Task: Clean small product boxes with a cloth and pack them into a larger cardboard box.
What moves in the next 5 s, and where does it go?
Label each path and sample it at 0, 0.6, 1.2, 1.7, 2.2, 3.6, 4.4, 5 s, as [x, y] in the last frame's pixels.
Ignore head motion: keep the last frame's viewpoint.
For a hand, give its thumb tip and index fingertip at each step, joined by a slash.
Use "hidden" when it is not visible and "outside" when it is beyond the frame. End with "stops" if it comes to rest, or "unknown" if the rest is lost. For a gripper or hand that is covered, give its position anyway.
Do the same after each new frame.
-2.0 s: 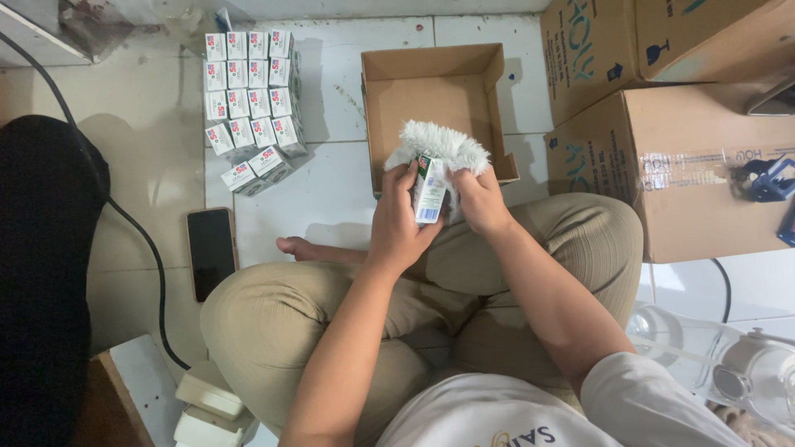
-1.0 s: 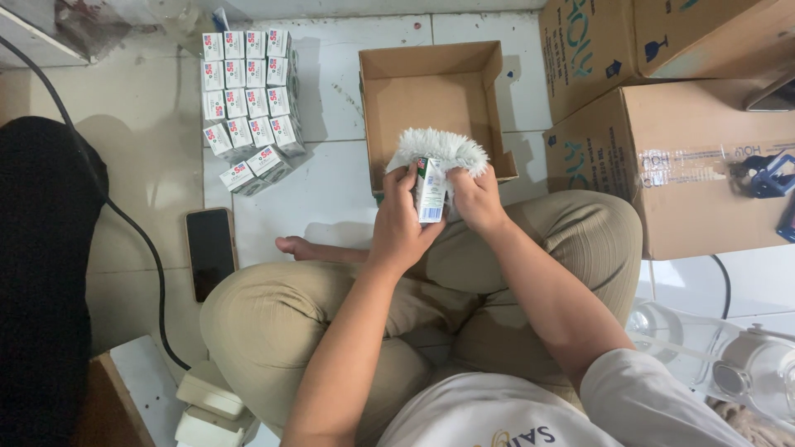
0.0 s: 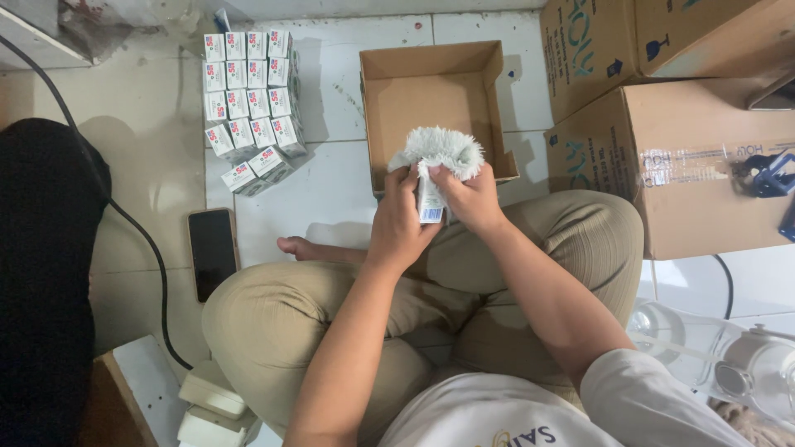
small green and white carton: [430, 192] [424, 179] [428, 189] [437, 193] [419, 173] [423, 188] [417, 211] [411, 177]
fluffy white cloth: [443, 154] [437, 165] [446, 153] [449, 158] [456, 166] [447, 152] [454, 177] [464, 193]
left hand: [440, 210]/[418, 169] [437, 205]/[410, 162] [442, 208]/[414, 168] [442, 212]/[431, 173] [421, 186]/[403, 159] [422, 192]/[416, 177] [399, 227]/[412, 189] [398, 185]/[399, 162]
right hand: [428, 171]/[429, 160] [420, 200]/[421, 172] [451, 144]/[442, 169] [454, 148]/[446, 151] [458, 142]/[449, 146] [506, 139]/[435, 135] [506, 177]/[453, 154] [461, 167]/[427, 156]

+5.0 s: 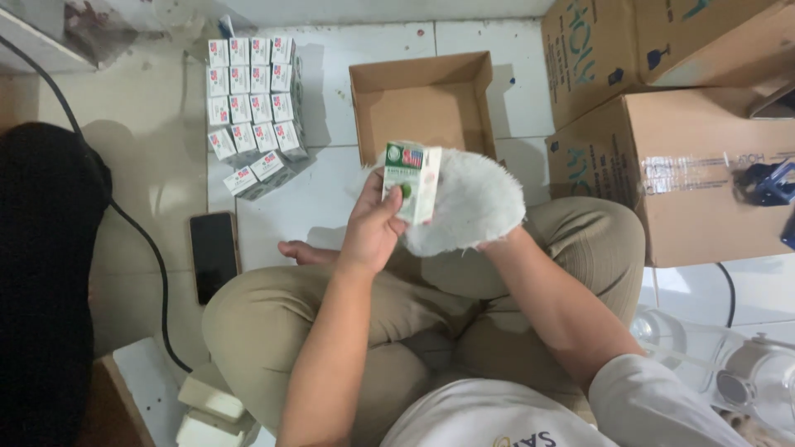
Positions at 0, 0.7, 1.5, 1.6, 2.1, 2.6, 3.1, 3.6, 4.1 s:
small green and white carton: [410, 183] [420, 183] [420, 188] [426, 186] [424, 183] [424, 186] [419, 186] [418, 187] [433, 188]
fluffy white cloth: [462, 199] [443, 187] [444, 184] [448, 184] [448, 184] [449, 185] [442, 181] [440, 180] [456, 177]
left hand: [397, 190]/[398, 168] [412, 185]/[406, 187] [410, 182]/[410, 187] [412, 183]/[413, 188] [446, 211]/[422, 187] [447, 217]/[419, 189] [448, 214]/[416, 188] [447, 213]/[416, 185] [452, 225]/[435, 178]
right hand: [459, 172]/[426, 162] [445, 167]/[426, 172] [446, 164]/[432, 170] [453, 158]/[441, 166] [448, 150]/[436, 168] [445, 152]/[429, 180] [435, 155]/[422, 181] [438, 162]/[423, 171] [467, 151]/[448, 154]

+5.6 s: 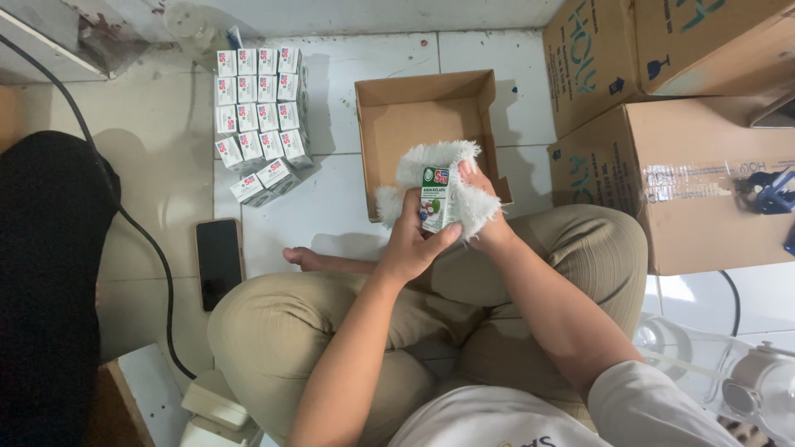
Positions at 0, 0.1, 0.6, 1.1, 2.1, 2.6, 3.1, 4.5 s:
left hand: [461, 224]/[441, 199] [463, 225]/[440, 201] [454, 224]/[430, 196] [445, 217]/[413, 185] [442, 214]/[414, 187] stops
right hand: [448, 152]/[443, 162] [462, 152]/[447, 163] [456, 174]/[443, 164] [461, 158]/[451, 155] stops

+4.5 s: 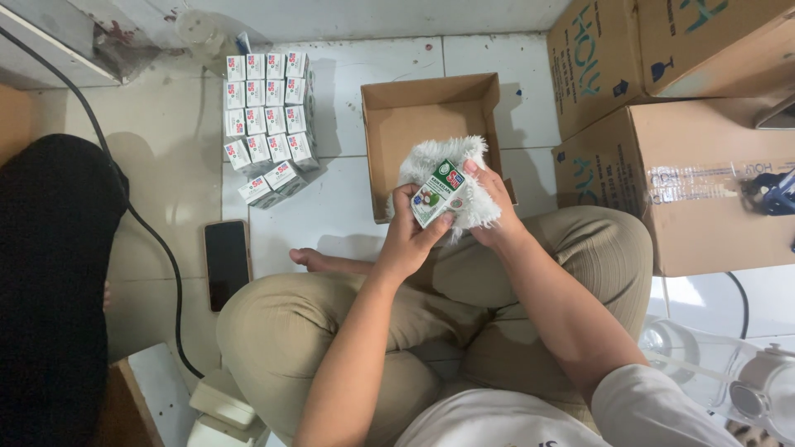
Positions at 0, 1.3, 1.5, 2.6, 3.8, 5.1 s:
fluffy white cloth: [463, 189] [463, 188] [464, 188] [451, 188] [443, 194] [453, 187]
left hand: [450, 215]/[422, 193] [450, 215]/[423, 193] [449, 215]/[424, 193] [423, 196]/[442, 210] [413, 192]/[435, 206] [430, 202]/[444, 226]
right hand: [466, 158]/[453, 165] [466, 159]/[453, 167] [467, 160]/[454, 166] [429, 186]/[434, 170] [421, 188]/[439, 174] [466, 159]/[452, 171]

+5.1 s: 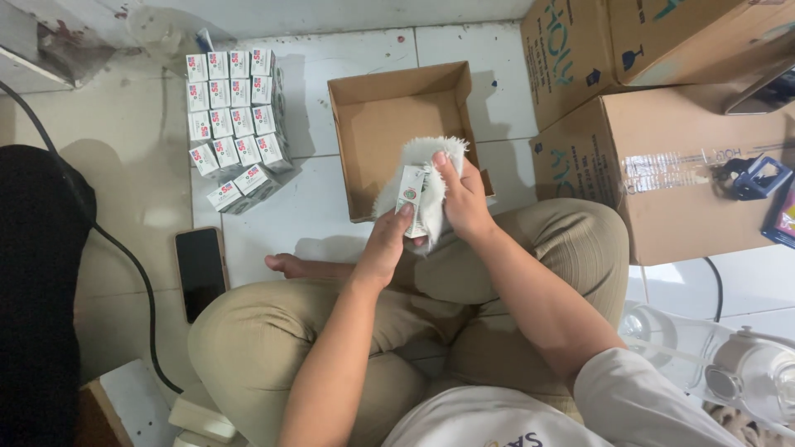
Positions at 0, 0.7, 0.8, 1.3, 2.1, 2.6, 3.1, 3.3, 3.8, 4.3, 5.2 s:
small green and white carton: [414, 200] [410, 198] [402, 189] [386, 188] [380, 181] [350, 173] [362, 177] [370, 181] [369, 183] [377, 173] [377, 168]
fluffy white cloth: [431, 185] [427, 190] [422, 186] [403, 192] [394, 204] [374, 214] [381, 191] [387, 217] [462, 166] [394, 208] [383, 202]
left hand: [409, 200]/[424, 224] [402, 200]/[419, 223] [395, 195]/[416, 209] [380, 191]/[406, 196] [376, 198]/[395, 205] [337, 189]/[366, 188] [358, 192]/[381, 199] [336, 188]/[382, 190] [334, 188]/[378, 193] [347, 193]/[385, 179] [333, 202]/[364, 195]
right hand: [442, 156]/[429, 168] [425, 163]/[424, 180] [399, 191]/[415, 162] [406, 223]/[395, 189] [394, 242]/[389, 212] [377, 264]/[368, 237] [376, 229]/[369, 198] [392, 269]/[380, 249] [539, 161]/[500, 125] [378, 265]/[379, 261] [397, 226]/[400, 228]

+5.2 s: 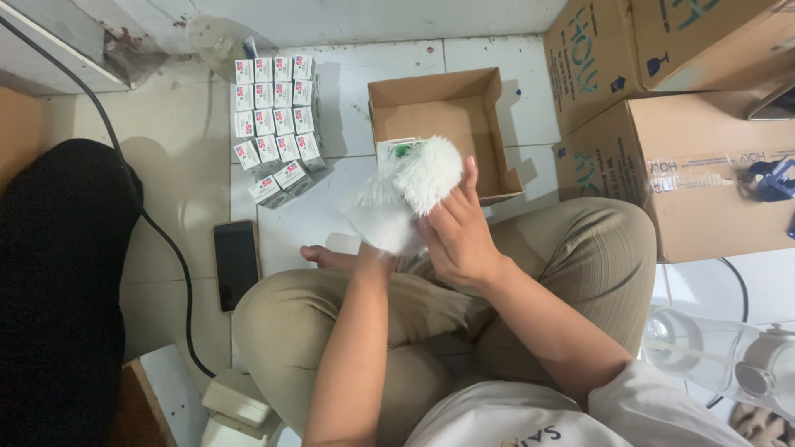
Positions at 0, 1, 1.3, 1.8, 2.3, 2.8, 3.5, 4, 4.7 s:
small green and white carton: [397, 168] [393, 162] [394, 166] [397, 177] [397, 166] [392, 176] [399, 178] [405, 181] [398, 186]
fluffy white cloth: [407, 194] [398, 208] [419, 178] [417, 192] [424, 182] [447, 208] [424, 215] [431, 201] [430, 194]
left hand: [354, 199]/[383, 193] [345, 200]/[377, 197] [345, 200]/[378, 197] [375, 174]/[416, 175] [411, 180]/[431, 187] [366, 177]/[411, 185] [400, 188]/[406, 187] [407, 200]/[412, 194] [402, 203]/[412, 204]
right hand: [421, 217]/[423, 220] [425, 232]/[416, 232] [440, 205]/[424, 179] [429, 217]/[415, 193] [423, 212]/[421, 179] [459, 214]/[451, 209] [422, 258]/[423, 252] [427, 244]/[410, 225] [428, 234]/[414, 218]

